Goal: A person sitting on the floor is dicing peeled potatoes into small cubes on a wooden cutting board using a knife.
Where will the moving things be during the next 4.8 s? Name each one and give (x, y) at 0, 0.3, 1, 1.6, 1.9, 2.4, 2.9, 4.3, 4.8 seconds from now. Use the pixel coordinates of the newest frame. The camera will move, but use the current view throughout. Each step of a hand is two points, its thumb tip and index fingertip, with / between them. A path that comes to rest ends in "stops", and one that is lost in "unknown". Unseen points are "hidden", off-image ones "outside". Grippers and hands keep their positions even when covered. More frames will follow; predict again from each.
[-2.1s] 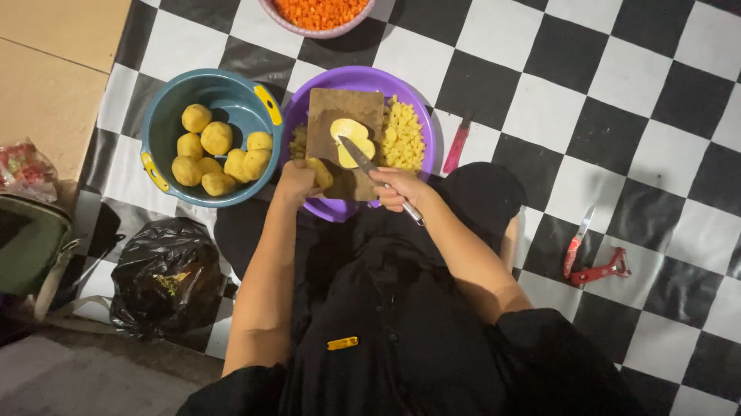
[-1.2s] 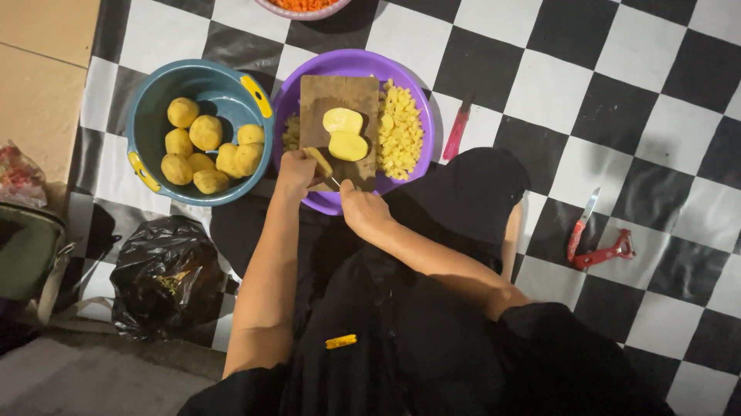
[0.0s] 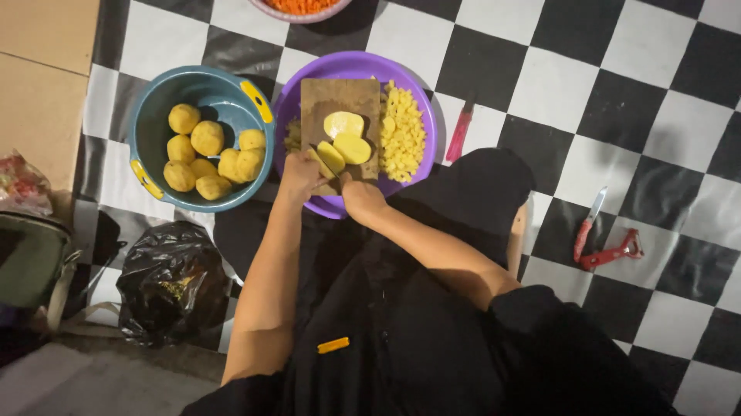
steel kitchen knife: (340, 184) (346, 191) (351, 172) (362, 158) (360, 160) (353, 163) (345, 149) (366, 183) (338, 163)
peeled potato chunk: (321, 163) (321, 159) (299, 150) (325, 141) stops
oval potato slice: (352, 149) (352, 149) (350, 145) (371, 134) stops
left hand: (316, 166)/(321, 157) (317, 153)/(316, 157) (301, 149)/(285, 144) (335, 152)/(304, 114) (337, 160)/(312, 132) (324, 160)/(308, 134) (313, 155)/(309, 134) (321, 159)/(306, 135) (326, 163)/(308, 142)
right hand: (345, 175)/(349, 185) (353, 194)/(357, 203) (363, 179)/(362, 175) (370, 174)/(374, 167) (365, 178)/(370, 174) (365, 176)/(367, 172) (351, 162)/(354, 163) (382, 195)/(382, 197) (348, 171)/(349, 173)

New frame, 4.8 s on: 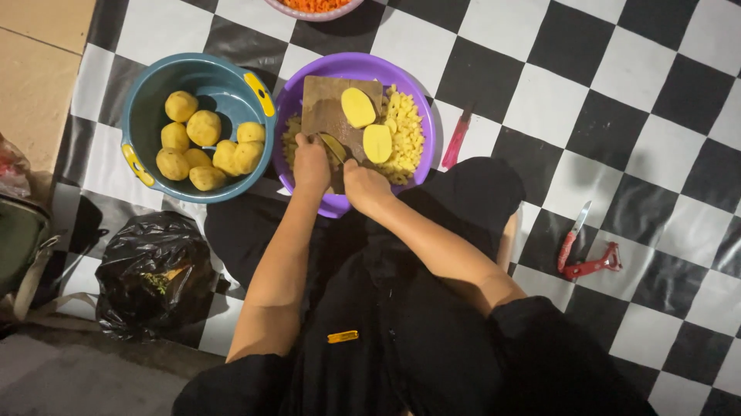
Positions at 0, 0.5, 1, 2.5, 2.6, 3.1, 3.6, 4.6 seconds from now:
steel kitchen knife: (345, 165) (372, 188) (342, 165) (340, 165) (338, 166) (335, 159) (352, 179) (356, 164)
left hand: (328, 165)/(312, 143) (326, 162)/(310, 136) (318, 164)/(309, 141) (311, 145)/(309, 146) (312, 145)/(311, 146) (314, 144)/(312, 142) (315, 148)/(309, 142) (310, 137)/(300, 139)
right hand: (355, 175)/(354, 176) (388, 203)/(387, 204) (350, 172)/(349, 175) (352, 181)/(353, 169) (350, 181)/(351, 169) (344, 172)/(344, 168) (362, 194)/(365, 191) (351, 149)/(379, 174)

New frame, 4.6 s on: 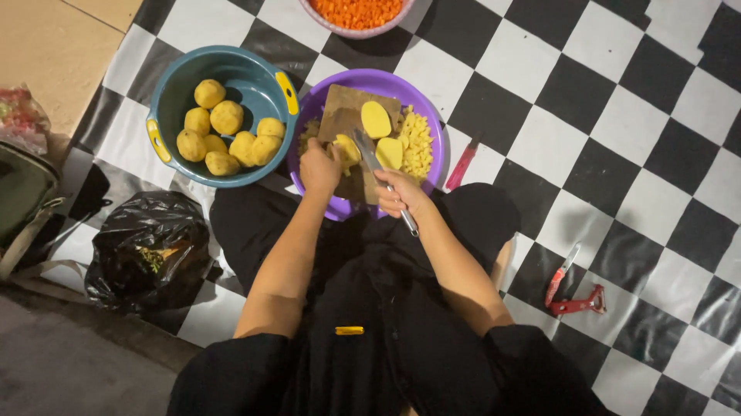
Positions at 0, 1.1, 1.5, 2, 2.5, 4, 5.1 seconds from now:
steel kitchen knife: (380, 176) (377, 174) (373, 171) (371, 168) (371, 175) (378, 187) (368, 187)
left hand: (334, 146)/(323, 147) (349, 166)/(332, 137) (337, 165)/(331, 153) (344, 165)/(331, 157) (345, 163)/(335, 158) (345, 164)/(333, 143) (338, 156)/(333, 148)
right hand: (377, 161)/(400, 188) (380, 193)/(383, 188) (380, 189)/(382, 182) (373, 180)/(377, 181) (381, 191)/(382, 184) (387, 205)/(389, 202) (375, 202)/(377, 200)

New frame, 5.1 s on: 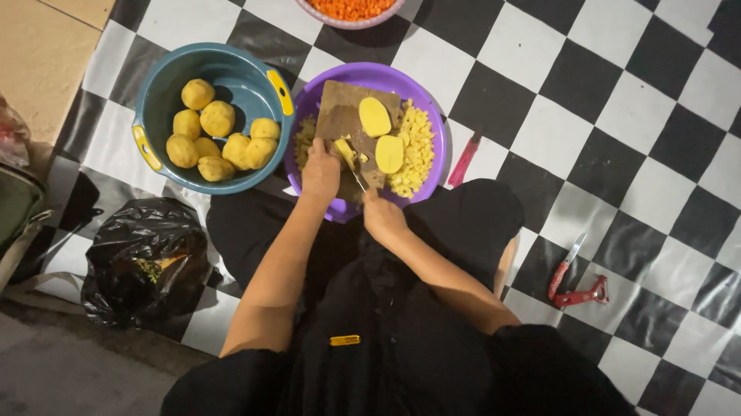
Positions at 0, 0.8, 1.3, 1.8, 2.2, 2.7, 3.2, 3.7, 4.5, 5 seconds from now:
steel kitchen knife: (364, 188) (350, 177) (361, 187) (347, 175) (364, 191) (349, 182) (364, 197) (345, 184) (343, 183) (367, 188)
left hand: (332, 156)/(326, 149) (329, 166)/(323, 150) (340, 174)/(319, 141) (336, 170)/(324, 148) (338, 170)/(323, 148) (330, 169)/(321, 151) (325, 168)/(322, 160) (318, 164)/(319, 159) (320, 160)/(318, 161) (315, 166)/(316, 154)
right hand: (371, 204)/(373, 202) (357, 191)/(358, 187) (368, 204)/(370, 200) (356, 190)/(357, 186) (374, 210)/(376, 205) (358, 197)/(358, 191) (371, 213)/(376, 208) (355, 198)/(356, 193) (353, 197)/(352, 194) (367, 202)/(377, 197)

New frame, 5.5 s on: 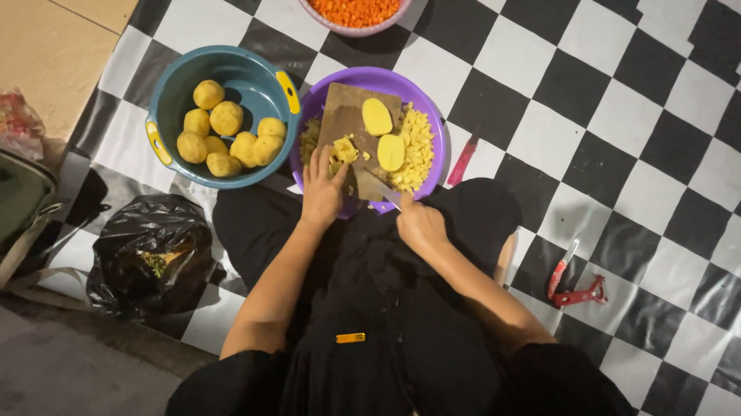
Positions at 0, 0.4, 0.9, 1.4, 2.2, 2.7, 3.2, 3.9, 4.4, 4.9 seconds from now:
steel kitchen knife: (395, 199) (397, 200) (404, 187) (421, 193) (398, 192) (380, 173) (373, 161) (368, 155) (380, 174) (367, 166)
oval potato slice: (376, 117) (376, 117) (376, 117) (376, 116) (351, 136) (351, 143) stops
left hand: (339, 182)/(346, 167) (371, 154)/(365, 145) (351, 161)/(344, 156) (382, 115)/(369, 106) (358, 159)/(357, 114) (361, 162)/(337, 123) (341, 157)/(336, 124) (339, 154)/(338, 123) (341, 158)/(334, 122) (338, 151)/(334, 123)
right hand: (404, 214)/(410, 206) (400, 214)/(406, 214) (400, 203)/(407, 199) (413, 203)/(422, 195) (396, 206)/(401, 195) (383, 192)/(387, 188) (377, 182)/(379, 178) (377, 169)/(374, 167) (385, 194)/(385, 191) (375, 184)/(373, 182)

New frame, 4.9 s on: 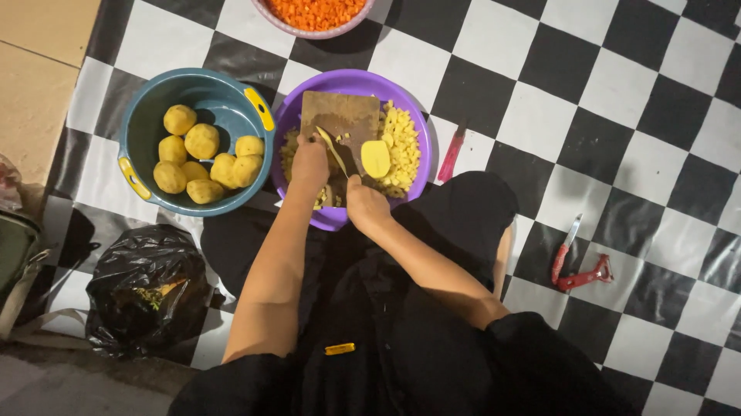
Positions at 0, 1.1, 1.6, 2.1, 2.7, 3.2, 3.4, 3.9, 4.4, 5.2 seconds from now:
steel kitchen knife: (347, 177) (347, 179) (341, 173) (365, 197) (342, 182) (349, 190) (361, 200) (340, 187) (338, 183) (341, 180)
left hand: (319, 162)/(311, 134) (321, 170)/(310, 143) (329, 170)/(313, 140) (328, 170)/(312, 138) (318, 157)/(318, 155) (318, 156)/(318, 153) (319, 156)/(316, 152) (316, 159)/(316, 151) (316, 157)/(316, 151) (309, 158)/(310, 156)
right hand: (358, 194)/(356, 191) (357, 194)/(355, 192) (350, 182)/(348, 181) (377, 214)/(378, 212) (350, 197)/(349, 193) (357, 208)/(357, 204) (373, 216)/(374, 216) (348, 200)/(347, 201) (348, 196)/(345, 195) (349, 192)/(353, 190)

